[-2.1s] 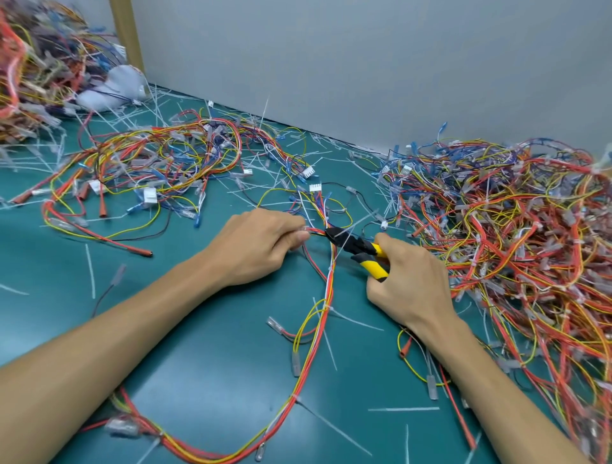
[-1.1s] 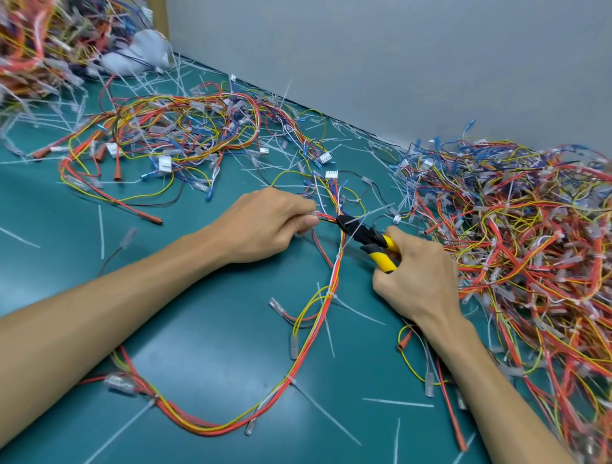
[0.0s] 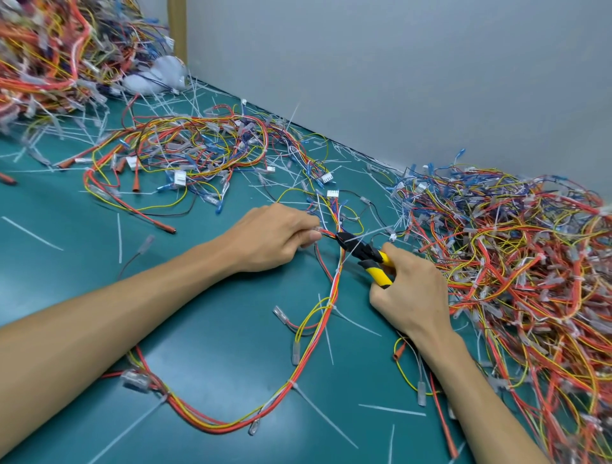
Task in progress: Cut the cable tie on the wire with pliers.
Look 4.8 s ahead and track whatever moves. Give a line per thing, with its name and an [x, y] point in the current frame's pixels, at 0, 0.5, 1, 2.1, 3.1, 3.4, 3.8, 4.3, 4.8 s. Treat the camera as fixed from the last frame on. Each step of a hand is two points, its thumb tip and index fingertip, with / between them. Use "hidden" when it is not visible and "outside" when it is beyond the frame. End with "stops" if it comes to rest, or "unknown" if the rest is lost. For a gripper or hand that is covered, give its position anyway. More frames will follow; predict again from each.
right hand: [377, 279]/[392, 274] [376, 279]/[392, 273] [375, 276]/[386, 268] [376, 272]/[385, 258] [369, 252]/[390, 277] stops

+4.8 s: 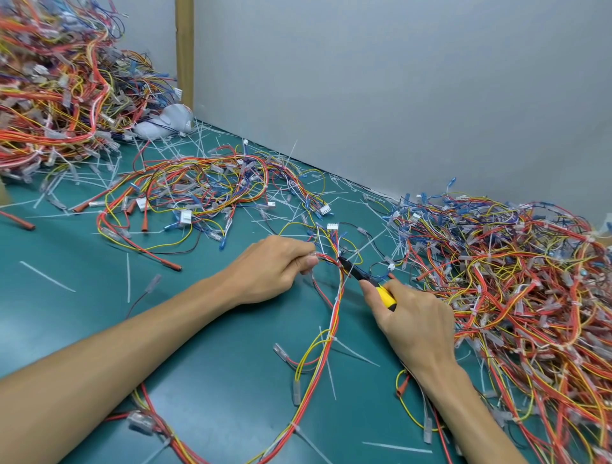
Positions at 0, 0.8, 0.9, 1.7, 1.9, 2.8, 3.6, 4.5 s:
yellow and black cutting pliers: [371, 282] [400, 270] [400, 270] [385, 288] [383, 293] [423, 283] [383, 293] [370, 292]
red and yellow wire harness: [338, 263] [342, 265] [342, 265] [338, 258] [337, 258] [339, 276] [346, 262] [345, 269]
left hand: [316, 256]/[301, 272] [316, 254]/[297, 272] [318, 255]/[293, 271] [314, 243]/[288, 261] [314, 246]/[289, 262] [339, 286]/[317, 312] [342, 281]/[344, 291] [338, 293]/[330, 299]
right hand: [365, 283]/[390, 310] [417, 265]/[394, 294] [413, 267]/[395, 289] [387, 302]/[399, 277] [387, 311]/[392, 280] [412, 294]/[427, 300] [379, 314]/[388, 284] [373, 316]/[385, 282]

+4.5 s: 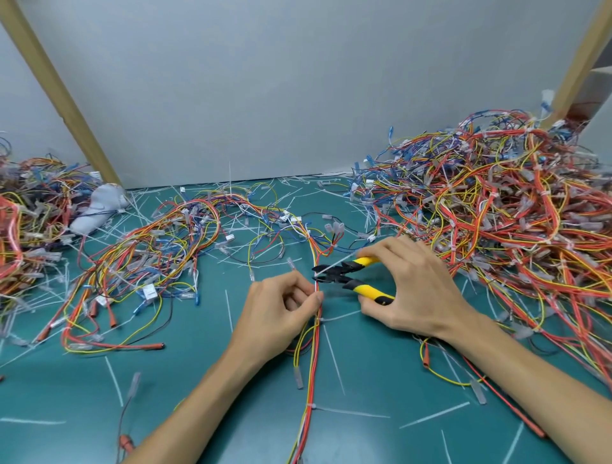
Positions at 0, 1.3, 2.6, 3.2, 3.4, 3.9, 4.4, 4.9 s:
right hand: [361, 298]/[361, 260] [360, 301]/[360, 272] [364, 300]/[361, 276] [364, 299]/[364, 276] [365, 300]/[365, 278] [350, 295]/[353, 258] [347, 296]/[353, 266] [347, 293]/[355, 269]

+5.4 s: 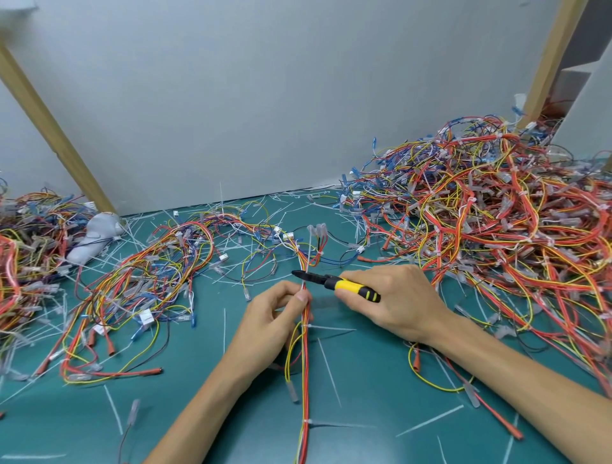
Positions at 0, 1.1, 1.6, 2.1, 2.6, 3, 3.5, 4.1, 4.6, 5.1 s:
right hand: [339, 289]/[340, 285] [333, 299]/[337, 269] [333, 296]/[338, 267] [335, 299]/[340, 274] [336, 296]/[341, 283] [339, 292]/[346, 290] [335, 297]/[344, 268] [336, 301]/[349, 286] [336, 301]/[348, 287] [344, 306]/[348, 286]

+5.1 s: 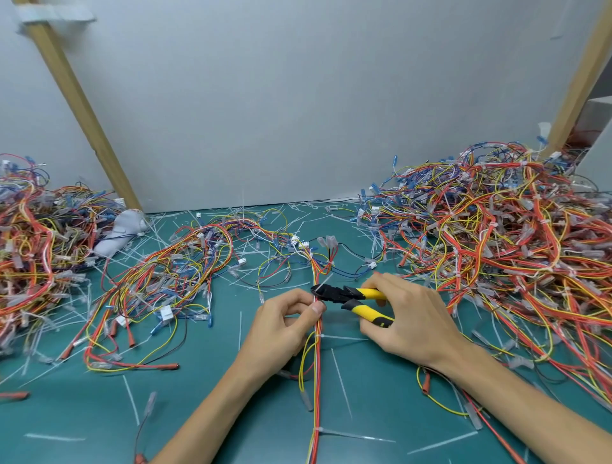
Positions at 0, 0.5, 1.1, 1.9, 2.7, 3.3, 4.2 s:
left hand: [321, 303]/[318, 314] [327, 307]/[321, 320] [327, 307]/[321, 319] [325, 307]/[322, 317] [327, 307]/[321, 321] [326, 307]/[321, 319] [330, 313]/[319, 322]
right hand: [360, 320]/[364, 300] [362, 322]/[362, 296] [363, 323]/[362, 298] [366, 321]/[362, 289] [361, 320]/[367, 306] [363, 321]/[372, 310] [367, 313]/[374, 299]

